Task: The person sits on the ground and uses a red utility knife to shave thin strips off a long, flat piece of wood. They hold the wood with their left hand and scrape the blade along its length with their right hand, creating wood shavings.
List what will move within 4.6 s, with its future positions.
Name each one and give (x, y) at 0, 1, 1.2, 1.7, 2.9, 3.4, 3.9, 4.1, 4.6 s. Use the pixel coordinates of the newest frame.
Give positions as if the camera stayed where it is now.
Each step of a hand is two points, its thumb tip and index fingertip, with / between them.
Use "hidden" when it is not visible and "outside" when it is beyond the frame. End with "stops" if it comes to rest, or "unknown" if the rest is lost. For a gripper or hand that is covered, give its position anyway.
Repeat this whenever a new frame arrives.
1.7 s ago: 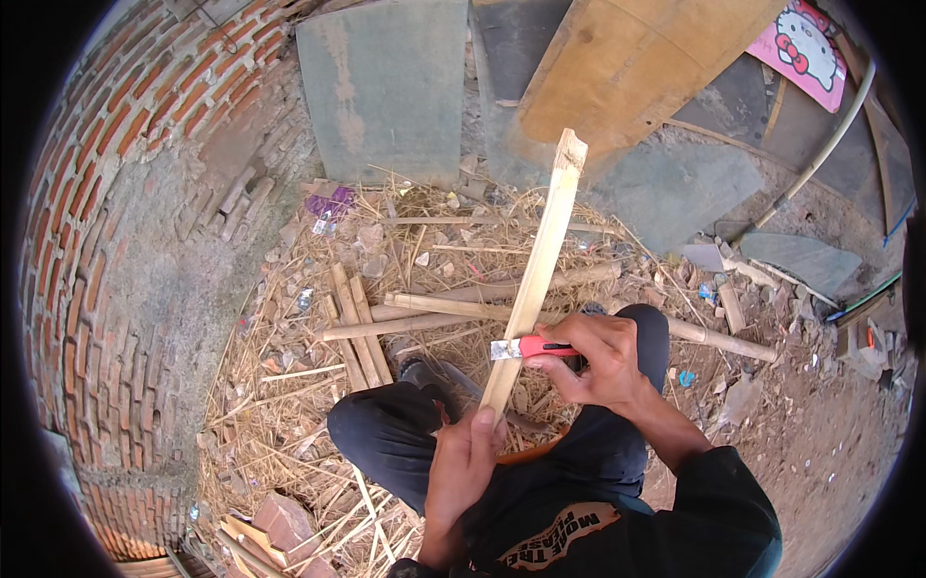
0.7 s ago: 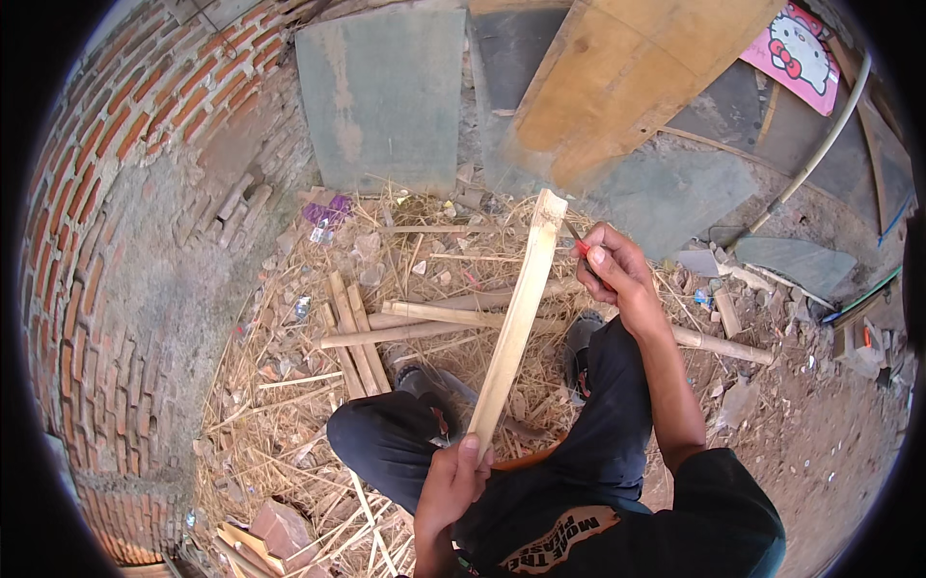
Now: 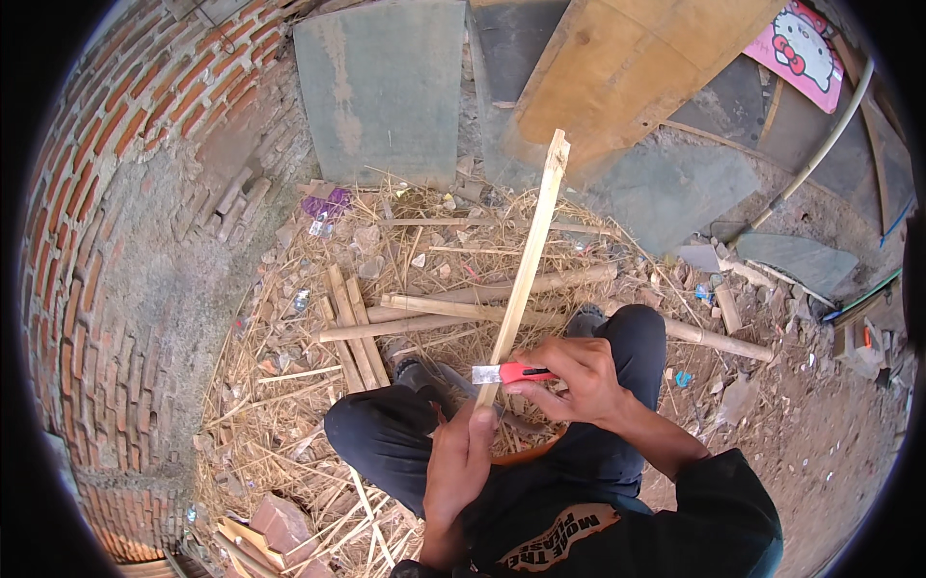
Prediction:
long flat bamboo strip: (509, 329) (517, 357) (513, 367) (500, 351) (513, 356) (504, 334) (506, 343) (520, 363) (504, 336)
red utility knife: (518, 373) (577, 277) (588, 241) (611, 237) (607, 250) (532, 373) (573, 304) (625, 236) (529, 378)
left hand: (481, 407)/(494, 420) (490, 426)/(496, 434) (485, 434)/(492, 457) (465, 420)/(487, 449) (516, 429)/(492, 411) (513, 402)/(486, 391) (512, 410)/(485, 402) (513, 432)/(490, 419) (513, 403)/(494, 376)
right hand: (510, 388)/(518, 360) (563, 280)/(581, 264) (577, 246)/(592, 241) (595, 247)/(599, 233) (570, 257)/(576, 242) (526, 390)/(527, 359) (559, 319)/(565, 294) (615, 240)/(620, 232) (522, 392)/(524, 370)

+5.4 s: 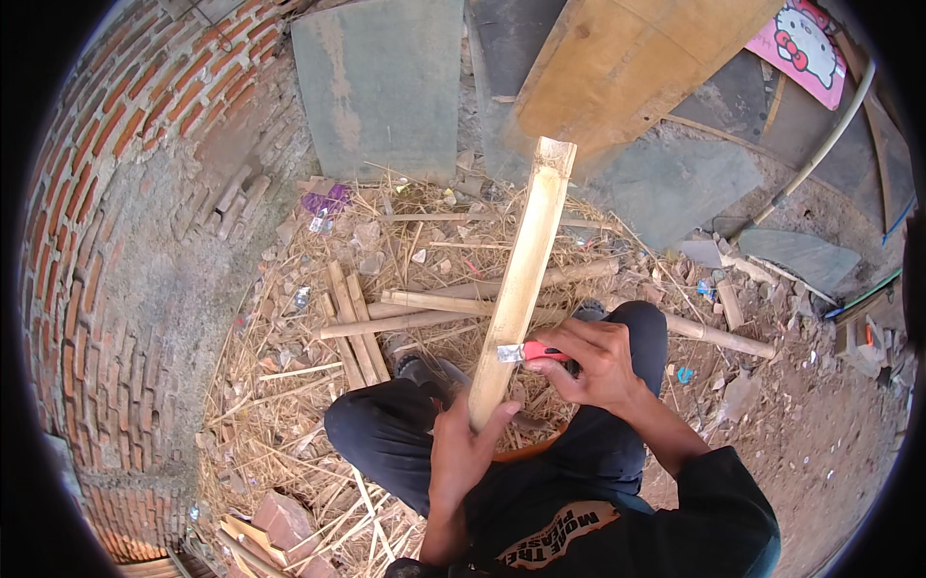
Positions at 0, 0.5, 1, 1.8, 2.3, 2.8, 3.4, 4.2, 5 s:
long flat bamboo strip: (505, 332) (514, 364) (509, 359) (501, 330) (493, 325) (509, 330) (505, 360) (498, 349) (506, 339)
red utility knife: (541, 351) (593, 244) (589, 255) (574, 345) (573, 343) (525, 378) (569, 297) (555, 321) (536, 366)
left hand: (513, 403)/(496, 385) (511, 434)/(498, 420) (500, 424)/(489, 408) (495, 402)/(496, 394) (487, 399)/(489, 397) (504, 398)/(491, 398) (501, 417)/(484, 421) (493, 409)/(479, 417) (498, 401)/(483, 405)
right hand: (535, 364)/(537, 339) (579, 252)/(586, 236) (584, 270)/(579, 274) (541, 362)/(537, 361) (568, 354)/(549, 353) (519, 394)/(525, 366) (557, 310)/(562, 290) (543, 335)/(548, 311) (526, 380)/(533, 356)

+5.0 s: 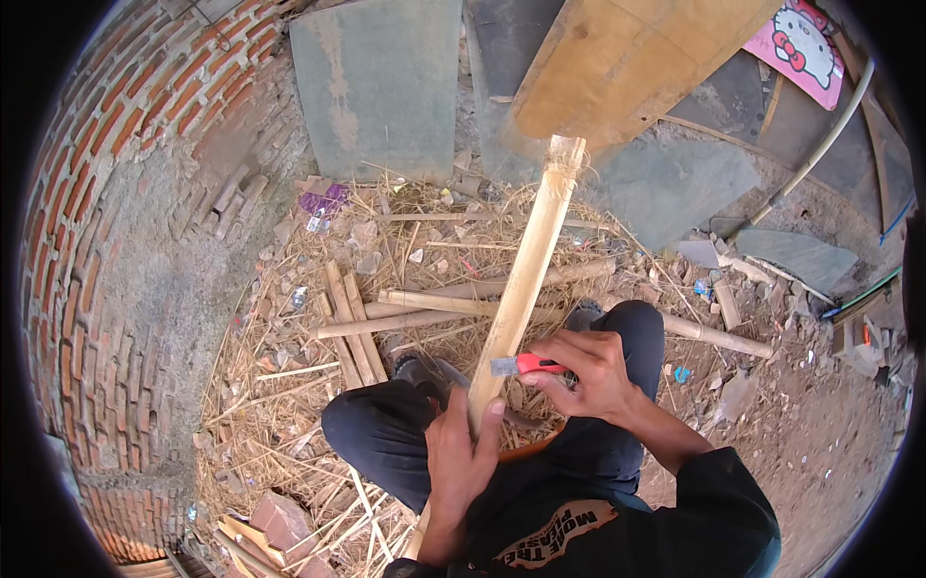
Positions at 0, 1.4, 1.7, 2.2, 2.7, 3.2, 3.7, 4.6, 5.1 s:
long flat bamboo strip: (503, 338) (508, 369) (500, 365) (491, 368) (486, 373) (477, 398) (471, 406) (474, 425) (458, 432)
red utility knife: (534, 364) (595, 261) (618, 262) (618, 233) (573, 246) (599, 257) (606, 240) (637, 237) (631, 256)
left hand: (495, 400)/(480, 404) (497, 435)/(479, 440) (493, 425)/(472, 430) (490, 415)/(465, 424) (487, 423)/(461, 430) (471, 443)/(447, 449) (466, 448)/(444, 452) (452, 476)/(430, 473) (438, 481)/(416, 477)
right hand: (524, 379)/(531, 355) (602, 242)/(584, 275) (620, 253)/(599, 271) (584, 242)/(592, 202) (567, 253)/(570, 244) (573, 273)/(569, 277) (589, 271)/(590, 282) (630, 275)/(627, 287) (617, 294)/(618, 307)

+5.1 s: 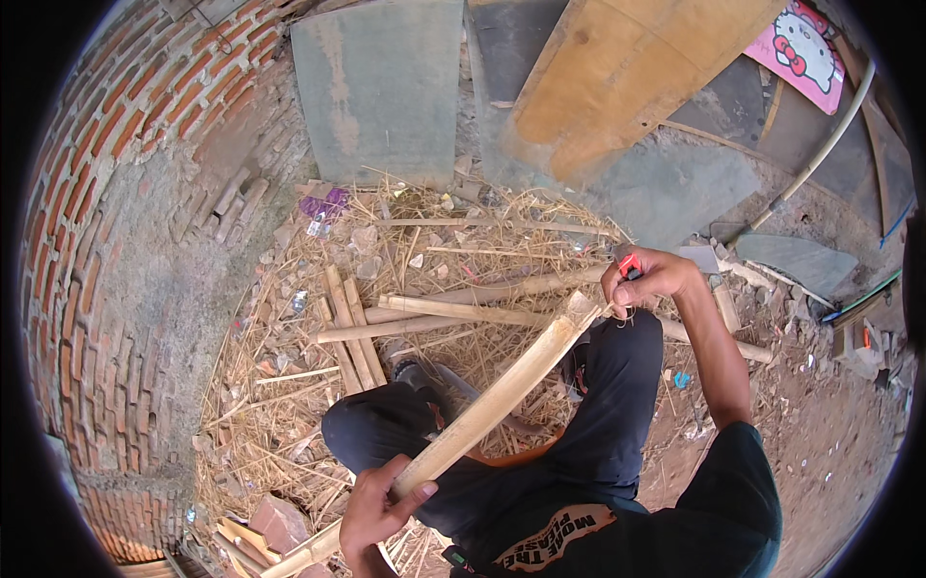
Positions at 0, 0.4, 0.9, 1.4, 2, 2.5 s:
long flat bamboo strip: (457, 439) (436, 423) (438, 420) (393, 395) (427, 389) (453, 363)
red utility knife: (629, 264) (609, 271) (578, 274) (613, 225) (672, 222) (638, 226)
left hand: (437, 487)/(416, 484) (428, 470)/(408, 474) (435, 464)/(415, 470) (397, 454)/(382, 467) (425, 442)/(411, 451) (460, 411)/(442, 415)
right hand: (616, 302)/(616, 315) (572, 301)/(571, 269) (549, 278)/(562, 271) (589, 245)/(578, 241) (651, 227)/(670, 232) (639, 228)/(631, 240)

